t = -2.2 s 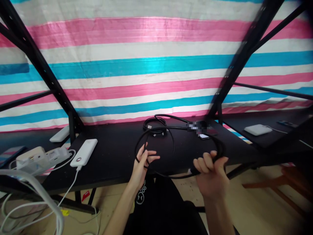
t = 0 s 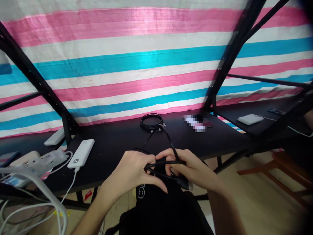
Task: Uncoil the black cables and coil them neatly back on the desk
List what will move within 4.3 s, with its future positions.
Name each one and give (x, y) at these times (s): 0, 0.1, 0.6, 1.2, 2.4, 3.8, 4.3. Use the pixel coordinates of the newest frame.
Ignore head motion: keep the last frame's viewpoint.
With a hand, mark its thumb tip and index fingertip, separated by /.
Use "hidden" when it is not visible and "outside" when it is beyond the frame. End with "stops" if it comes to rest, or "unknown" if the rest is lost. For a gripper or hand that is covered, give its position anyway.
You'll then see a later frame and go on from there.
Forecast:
black cable with plugs: (161, 162) (162, 162) (175, 146) (163, 158) (149, 149) (154, 122) (145, 114)
left hand: (168, 192)/(145, 175) (166, 195)/(145, 178) (151, 191)/(151, 149) (147, 131)/(150, 136) (134, 131)/(132, 129) (121, 135)/(126, 149) (100, 129)/(97, 129)
right hand: (165, 159)/(157, 158) (168, 153)/(158, 152) (197, 134)/(184, 133) (171, 131)/(161, 129) (161, 124)/(158, 123) (183, 111)/(180, 113) (183, 119)/(180, 120)

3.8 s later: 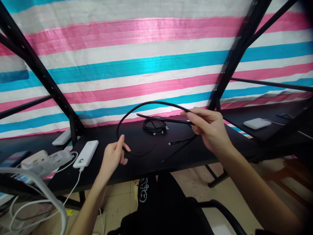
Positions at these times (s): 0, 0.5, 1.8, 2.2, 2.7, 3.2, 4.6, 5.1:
black cable with plugs: (156, 124) (148, 117) (144, 150) (160, 157) (156, 148) (144, 146) (150, 142) (153, 144)
left hand: (125, 136)/(130, 150) (106, 130)/(103, 130) (146, 141)/(153, 128) (137, 138)/(139, 126) (142, 138)/(142, 144) (108, 124)/(114, 130) (191, 208)/(169, 152) (143, 144)/(141, 133)
right hand: (185, 114)/(182, 116) (185, 121)/(182, 123) (152, 151)/(149, 147) (164, 122)/(160, 123) (156, 123)/(152, 122) (165, 122)/(168, 132) (163, 120)/(157, 123) (152, 143)/(157, 147)

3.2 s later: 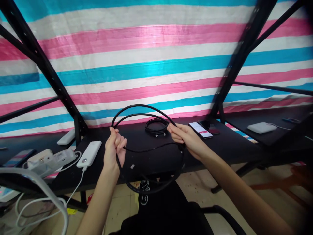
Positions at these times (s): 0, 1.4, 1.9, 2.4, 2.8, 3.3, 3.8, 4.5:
black cable with plugs: (148, 147) (154, 143) (156, 145) (154, 144) (149, 138) (155, 139) (160, 130) (160, 117)
left hand: (114, 125)/(118, 131) (193, 210)/(173, 153) (147, 145)/(145, 134) (141, 130)/(136, 142) (122, 121)/(120, 139) (128, 130)/(130, 140) (126, 122)/(127, 131) (115, 114)/(115, 118)
right hand: (169, 124)/(171, 134) (166, 122)/(160, 124) (156, 144)/(160, 148) (160, 131)/(163, 136) (157, 128)/(154, 131) (175, 114)/(171, 122) (184, 109)/(181, 117) (239, 96)/(240, 109)

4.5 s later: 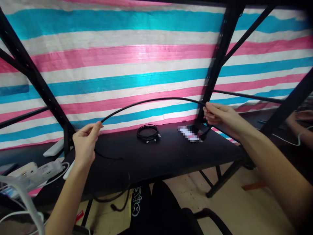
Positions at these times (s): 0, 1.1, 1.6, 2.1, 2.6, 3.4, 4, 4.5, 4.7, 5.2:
black cable with plugs: (142, 124) (168, 123) (164, 131) (169, 126) (151, 145) (159, 135) (155, 144) (145, 154) (141, 156) (135, 154)
left hand: (101, 123)/(102, 127) (114, 155)/(117, 148) (100, 146)/(102, 142) (118, 129)/(125, 132) (112, 122)/(118, 130) (107, 132)/(107, 128) (132, 133)/(141, 132) (129, 130)/(130, 135) (124, 131)/(117, 140) (116, 130)/(114, 139)
right hand: (202, 105)/(207, 115) (256, 73)/(250, 93) unknown

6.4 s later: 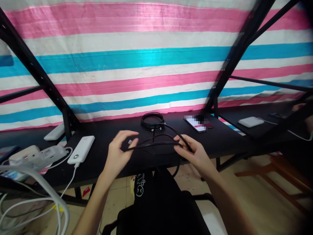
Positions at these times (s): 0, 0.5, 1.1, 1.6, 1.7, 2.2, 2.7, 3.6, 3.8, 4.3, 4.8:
black cable with plugs: (156, 145) (163, 139) (157, 144) (156, 145) (158, 145) (167, 145) (172, 136) (164, 160) (165, 160) (170, 141) (185, 152)
left hand: (138, 141)/(140, 134) (120, 138)/(123, 135) (119, 140)/(124, 137) (107, 144)/(113, 140) (105, 146)/(110, 142) (137, 161)/(120, 174) (142, 144)/(130, 129) (156, 138)/(159, 139) (149, 142)/(144, 132) (144, 152)/(142, 158) (141, 153)/(137, 158)
right hand: (175, 147)/(174, 142) (202, 133)/(192, 134) (179, 152)/(169, 142) (177, 144)/(171, 141) (181, 140)/(175, 137) (192, 128)/(188, 132) (205, 128)/(196, 129) (160, 144)/(156, 135) (164, 137)/(163, 138) (200, 133)/(195, 139) unknown

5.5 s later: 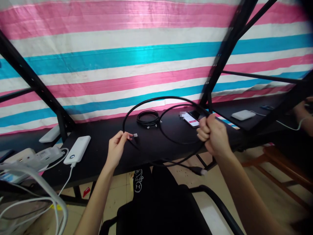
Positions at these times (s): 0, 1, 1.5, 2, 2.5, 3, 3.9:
black cable with plugs: (169, 127) (162, 124) (157, 133) (164, 128) (185, 144) (170, 146) (151, 150)
left hand: (128, 133)/(130, 139) (135, 123)/(143, 126) (156, 118)/(167, 120) (164, 146)/(159, 117) (165, 145)/(168, 127) (150, 152)/(152, 157) (148, 168)/(147, 186)
right hand: (211, 114)/(202, 127) (189, 118)/(186, 122) (164, 127)/(167, 134) (172, 126)/(175, 137) (183, 136)/(186, 146) (177, 138)/(172, 146) (166, 160)/(159, 161)

